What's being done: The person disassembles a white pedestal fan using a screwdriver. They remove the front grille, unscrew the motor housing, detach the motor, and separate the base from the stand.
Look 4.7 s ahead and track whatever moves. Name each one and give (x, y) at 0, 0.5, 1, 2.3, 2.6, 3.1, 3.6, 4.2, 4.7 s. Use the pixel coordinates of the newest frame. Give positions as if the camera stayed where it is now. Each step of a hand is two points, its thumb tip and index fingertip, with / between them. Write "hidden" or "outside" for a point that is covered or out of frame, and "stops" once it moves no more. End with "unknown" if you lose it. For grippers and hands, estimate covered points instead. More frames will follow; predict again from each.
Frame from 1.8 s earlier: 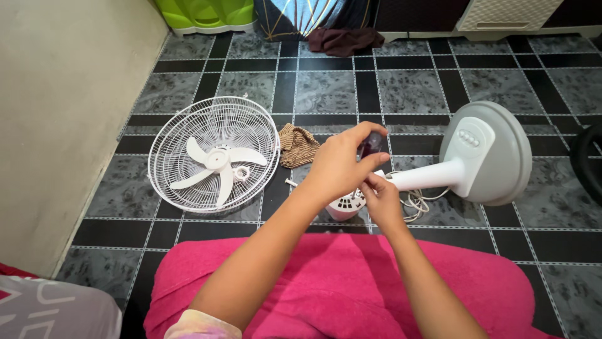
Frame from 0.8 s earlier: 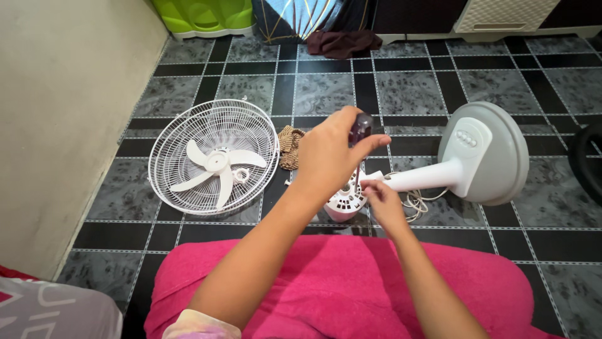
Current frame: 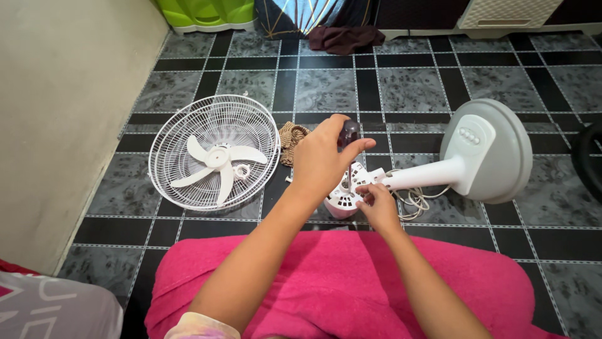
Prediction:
dark-handled screwdriver: (349, 146) (351, 147) (347, 143) (253, 138) (236, 138) (237, 135) (268, 145) (314, 146) (322, 145)
left hand: (374, 142)/(348, 128) (376, 143)/(350, 130) (373, 139)/(346, 125) (258, 119)/(238, 114) (243, 123)/(223, 118) (245, 122)/(230, 119) (274, 130)/(259, 123) (333, 138)/(313, 124) (339, 142)/(324, 122)
right hand: (358, 204)/(358, 190) (357, 205)/(357, 191) (356, 206)/(357, 190) (306, 188)/(303, 185) (295, 198)/(298, 194) (298, 198)/(305, 188) (309, 217)/(311, 205) (346, 193)/(349, 174) (345, 191)/(347, 178)

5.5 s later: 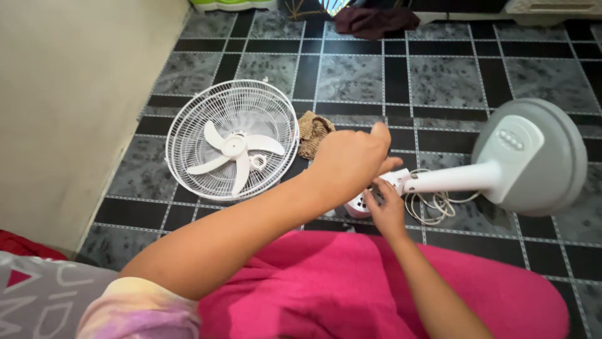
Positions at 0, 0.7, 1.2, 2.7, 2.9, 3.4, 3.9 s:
left hand: (400, 164)/(371, 147) (384, 171)/(398, 151) (396, 135)/(377, 128) (394, 139)/(355, 139) (398, 155)/(375, 122) (403, 142)/(363, 140) (369, 157)/(376, 142)
right hand: (366, 192)/(372, 182) (358, 162)/(357, 141) (365, 156)/(367, 141) (371, 154)/(369, 146) (380, 148)/(368, 147) (371, 157)/(367, 146) (376, 149)/(368, 130)

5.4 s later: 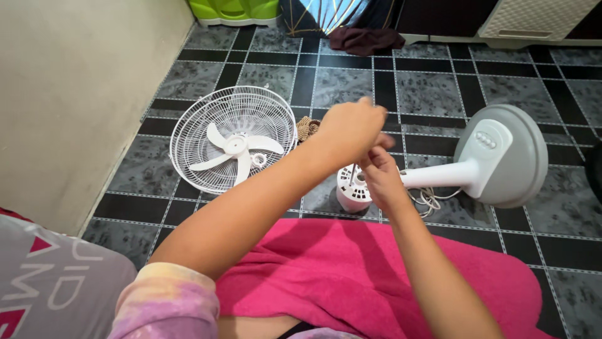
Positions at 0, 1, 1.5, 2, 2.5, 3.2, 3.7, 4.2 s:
dark-handled screwdriver: (355, 166) (363, 152) (367, 144) (367, 144) (368, 141) (317, 96) (270, 113) (249, 130)
small metal screw: hidden hidden hidden hidden hidden (370, 173) (350, 162) (318, 163)
left hand: (388, 141)/(375, 123) (392, 143)/(384, 129) (380, 133)/(367, 115) (384, 135)/(384, 101) (385, 130)/(383, 96) (308, 48)/(288, 28) (239, 81)/(237, 79) (216, 109)/(213, 107)
right hand: (360, 154)/(357, 144) (383, 141)/(380, 128) (363, 147)/(370, 130) (380, 140)/(367, 135) (385, 137)/(368, 137) (386, 162)/(370, 159) (358, 165)/(349, 158) (323, 166)/(318, 164)

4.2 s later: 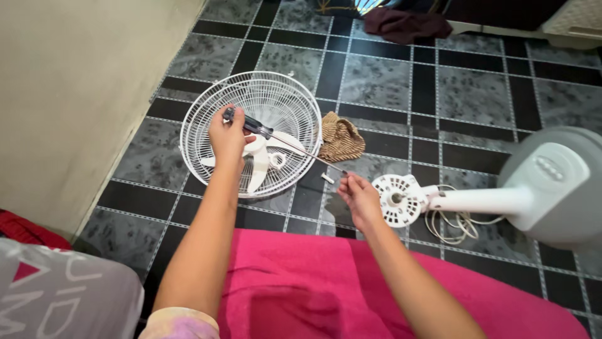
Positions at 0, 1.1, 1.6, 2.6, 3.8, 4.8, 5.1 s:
dark-handled screwdriver: (275, 137) (292, 119) (347, 147) (373, 165) stops
left hand: (240, 110)/(236, 106) (249, 101)/(251, 102) (348, 113)/(337, 99) (375, 172)/(375, 172) (383, 192)/(370, 194) (384, 209)/(365, 201) (386, 213)/(377, 208)
right hand: (350, 177)/(345, 174) (337, 208)/(338, 197) (436, 193)/(434, 187) (409, 193)/(404, 196) (409, 200)/(417, 199) (399, 208)/(401, 215) (395, 207)/(396, 212)

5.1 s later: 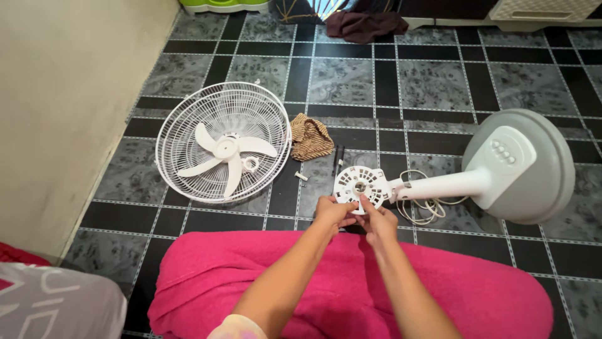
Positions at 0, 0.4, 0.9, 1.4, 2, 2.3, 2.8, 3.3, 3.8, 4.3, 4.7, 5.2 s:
round white vented motor cover: (360, 188) (360, 189) (361, 193) (363, 201) (362, 201) (360, 201) (360, 196) (364, 192) (363, 192) (363, 194) (367, 201) (360, 196)
left hand: (356, 204)/(348, 200) (356, 207)/(335, 199) (358, 181)/(358, 174) (386, 191)/(390, 181) (382, 207)/(383, 195) (388, 208)/(388, 188) (385, 173)/(387, 161) (350, 187)/(347, 190) (354, 189)/(348, 191) (359, 183)/(345, 180) (363, 164)/(351, 184) (350, 166)/(346, 174)
right hand: (363, 198)/(366, 202) (370, 199)/(374, 202) (374, 192)/(380, 186) (385, 211)/(382, 192) (384, 203)/(385, 197) (386, 201)/(388, 194) (384, 204)/(383, 196) (370, 190)/(382, 187) (368, 189)/(387, 183) (373, 184)/(381, 184) (389, 173)/(382, 180) (382, 180)/(383, 174)

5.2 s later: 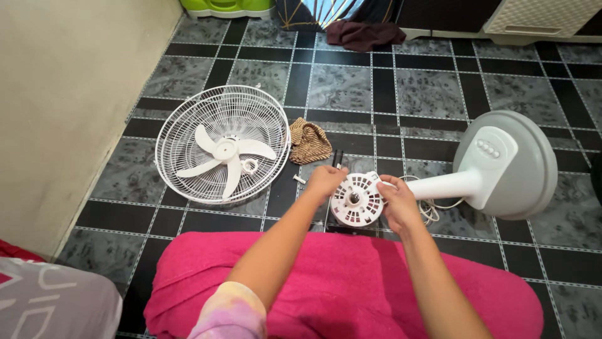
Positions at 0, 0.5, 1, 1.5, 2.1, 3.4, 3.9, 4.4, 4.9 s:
round white vented motor cover: (357, 199) (353, 191) (308, 174) (255, 155) (229, 150) (230, 112) (228, 113) (240, 117) (240, 117)
left hand: (347, 169)/(343, 177) (334, 181)/(332, 187) (284, 166)/(285, 170) (242, 182)/(241, 176) (219, 157)/(223, 156) (229, 131)/(227, 121) (241, 133)/(239, 124) (308, 167)/(306, 161) (343, 202)/(331, 176)
right hand: (378, 183)/(380, 178) (379, 173)/(376, 168) (344, 162)/(337, 158) (293, 155)/(286, 154) (260, 161)/(259, 156) (252, 126)/(258, 124) (262, 133)/(262, 129) (318, 161)/(312, 155) (381, 204)/(382, 199)

